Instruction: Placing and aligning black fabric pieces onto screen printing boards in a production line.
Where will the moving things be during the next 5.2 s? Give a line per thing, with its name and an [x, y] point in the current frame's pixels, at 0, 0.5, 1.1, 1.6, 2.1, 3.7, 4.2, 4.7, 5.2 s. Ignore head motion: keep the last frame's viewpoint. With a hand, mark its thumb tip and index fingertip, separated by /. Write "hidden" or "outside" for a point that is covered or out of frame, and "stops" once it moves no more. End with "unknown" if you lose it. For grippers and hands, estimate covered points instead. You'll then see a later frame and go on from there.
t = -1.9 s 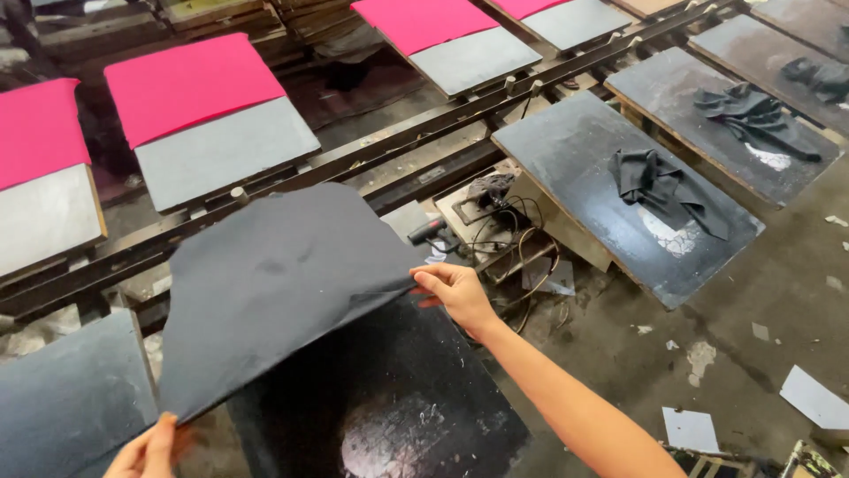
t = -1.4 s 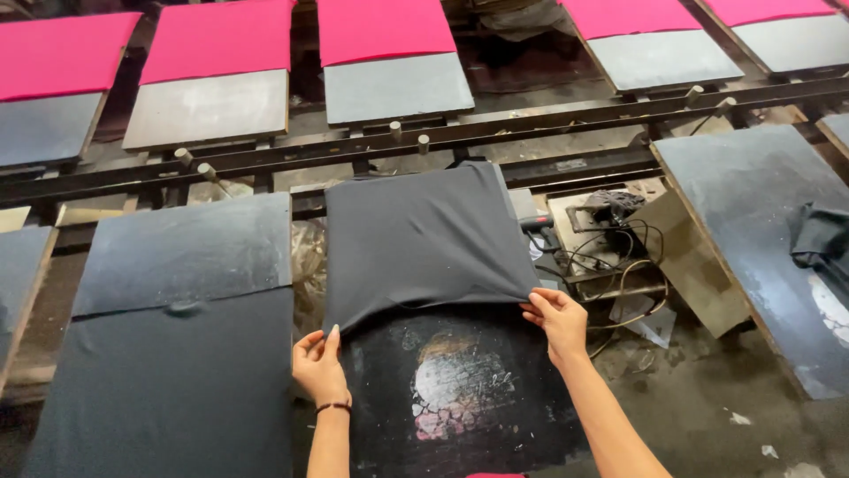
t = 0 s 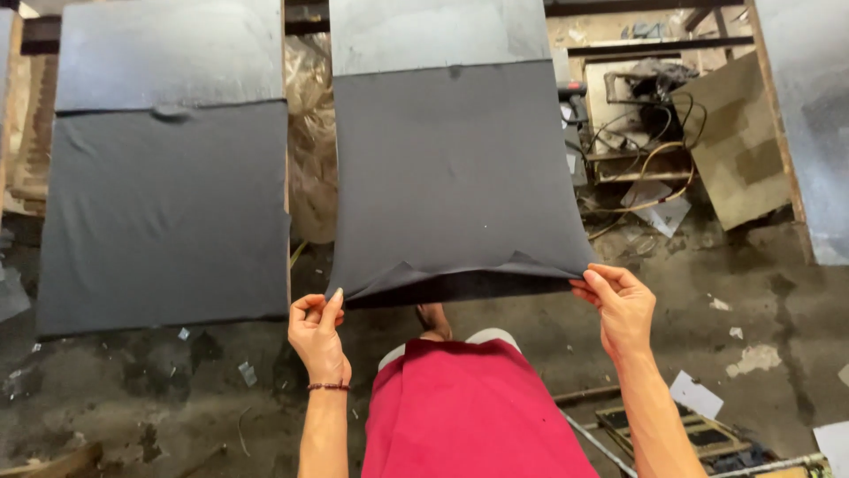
black fabric piece: [454, 179] [454, 192] [451, 190] [445, 188] outside stops
left hand: [340, 294]/[321, 298] [338, 320]/[320, 325] [354, 311]/[347, 310] [383, 265]/[380, 271] [398, 138]/[383, 98] outside outside outside outside
right hand: [590, 274]/[592, 267] [598, 297]/[599, 290] [570, 300]/[571, 296] [524, 272]/[521, 273] [521, 155]/[559, 126] unknown

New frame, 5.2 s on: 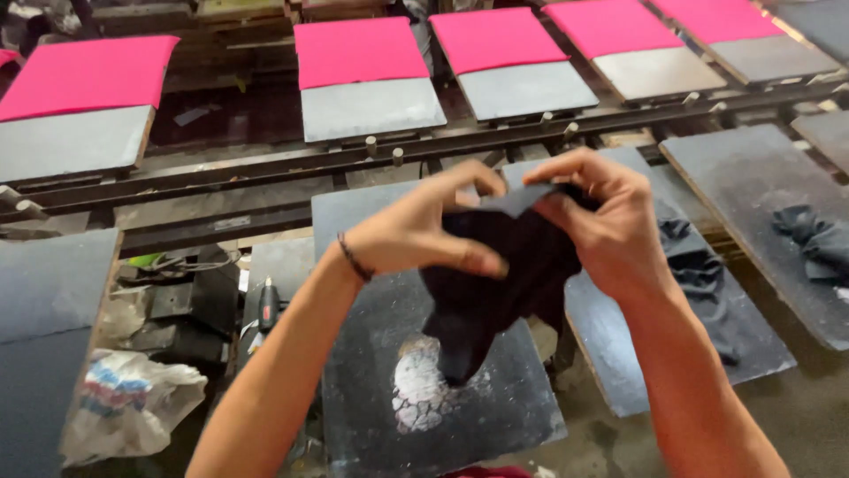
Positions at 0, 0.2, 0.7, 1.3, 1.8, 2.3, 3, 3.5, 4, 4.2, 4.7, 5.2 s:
black fabric piece: [501, 272] [544, 327] [516, 393] [475, 286] [393, 275] outside [462, 417] [443, 404] outside outside outside [481, 418]
left hand: [501, 270]/[499, 223] [477, 340]/[462, 349] [442, 371]/[434, 390] [322, 284]/[322, 290] [413, 269]/[404, 271] unknown
right hand: [537, 197]/[529, 188] [594, 252]/[587, 256] [600, 340]/[589, 343] [608, 183]/[601, 193] [419, 340]/[398, 243] outside outside [512, 467]/[522, 440] outside outside outside [674, 468]/[636, 454]

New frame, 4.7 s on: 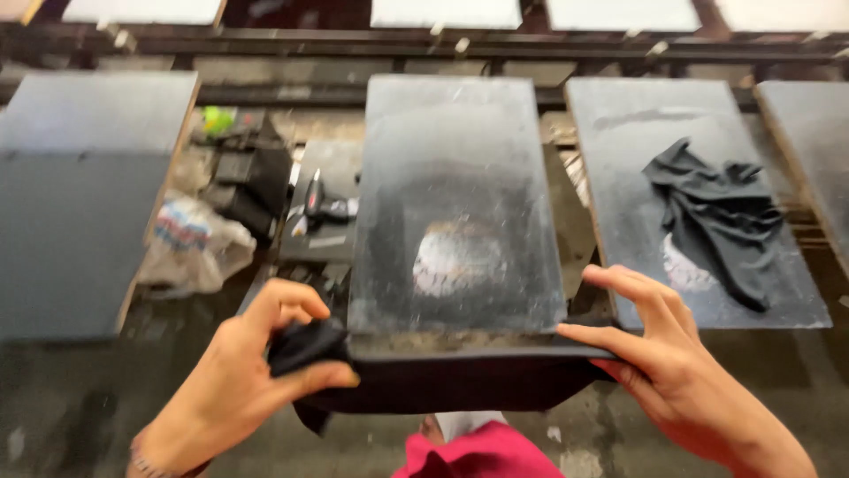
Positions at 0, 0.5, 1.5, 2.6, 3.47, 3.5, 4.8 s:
black fabric piece: [458, 376] [474, 267] [447, 44] [452, 143] [452, 160] [454, 164] [457, 242]
left hand: [344, 362]/[316, 318] [286, 179]/[297, 182] [321, 7]/outside [361, 191]/[340, 191] [342, 223]/[325, 227] [341, 225]/[324, 229] [329, 333]/[311, 333]
right hand: [605, 352]/[565, 335] [655, 239]/[623, 239] [636, 42]/[632, 30] [561, 199]/[565, 199] [553, 224]/[555, 224] [553, 229]/[555, 229] [586, 337]/[587, 337]

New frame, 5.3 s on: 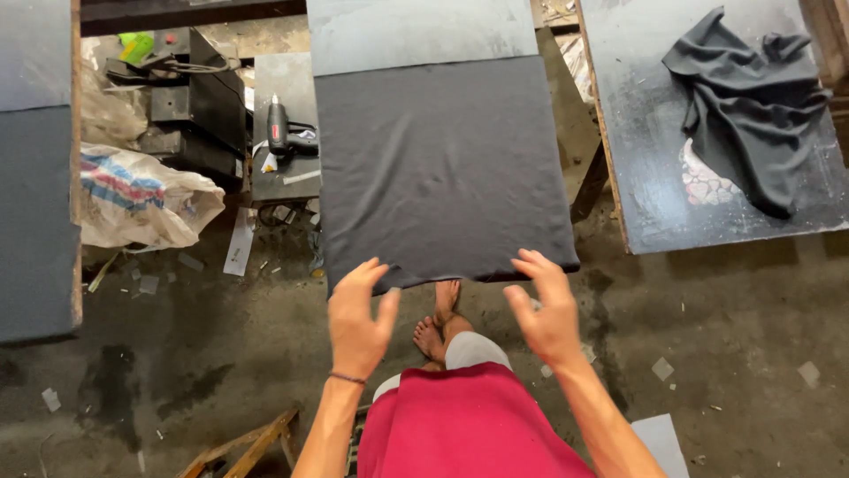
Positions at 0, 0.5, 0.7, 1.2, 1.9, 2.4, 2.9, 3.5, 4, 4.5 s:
black fabric piece: [440, 173] [440, 173] [440, 173] [442, 102] outside stops
black fabric piece: [746, 113] [746, 113] [746, 113] [746, 113] [746, 113] [746, 113] [746, 113] [733, 119] outside outside
left hand: [390, 292]/[380, 270] [331, 169]/[332, 183] [317, 93]/[307, 88] [312, 63]/[308, 75] [369, 97]/[360, 74] [280, 232]/[278, 230] [518, 231]/[533, 249] [790, 64]/[770, 61] outside outside
right hand: [512, 286]/[515, 266] [537, 195]/[532, 185] [555, 106]/[556, 95] [546, 50]/[555, 38] [516, 102]/[522, 86] [525, 219]/[538, 211] [590, 286]/[587, 287] [846, 214]/[831, 216] outside outside

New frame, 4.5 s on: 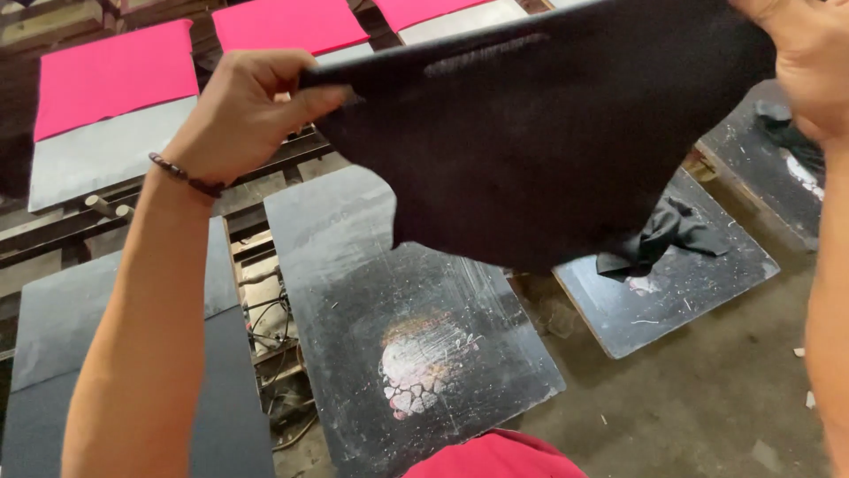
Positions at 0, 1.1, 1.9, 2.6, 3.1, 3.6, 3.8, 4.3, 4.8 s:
black fabric piece: [531, 133] [493, 213] [627, 375] [332, 143] [374, 221] [373, 234] [375, 251] [398, 300] [420, 344]
left hand: [342, 93]/[326, 110] [318, 222]/[330, 210] [196, 458]/[214, 467] [133, 141]/[108, 128] [302, 323]/[298, 314] [298, 341]/[283, 350] [300, 373]/[285, 387] [310, 442]/[295, 459] outside
right hand: [674, 3]/outside [638, 43]/outside [761, 334]/[781, 299] [499, 66]/[499, 48] [483, 241]/[475, 231] [498, 258]/[508, 252] [513, 279]/[522, 276] [547, 343]/[558, 341] [585, 382]/[599, 380]

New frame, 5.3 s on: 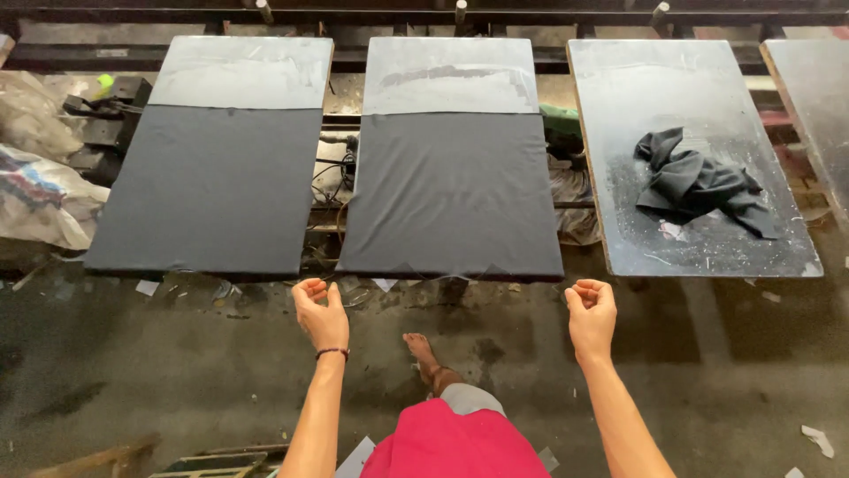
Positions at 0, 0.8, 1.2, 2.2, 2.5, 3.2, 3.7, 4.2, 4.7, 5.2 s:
black fabric piece: [451, 195] [451, 195] [449, 199] [445, 178] stops
black fabric piece: [699, 185] [699, 185] [699, 185] [699, 185] [697, 181] outside outside outside outside [771, 252]
left hand: [337, 287]/[321, 284] [360, 144]/[353, 146] [360, 120]/[356, 125] [384, 132]/[376, 119] [467, 161]/[463, 147] [783, 163]/[784, 159] outside outside outside [766, 158]/[762, 142]
right hand: [567, 292]/[577, 286] [523, 180]/[525, 169] [536, 123]/[551, 116] [598, 127]/[610, 121] [690, 180]/[705, 179] outside outside outside outside outside

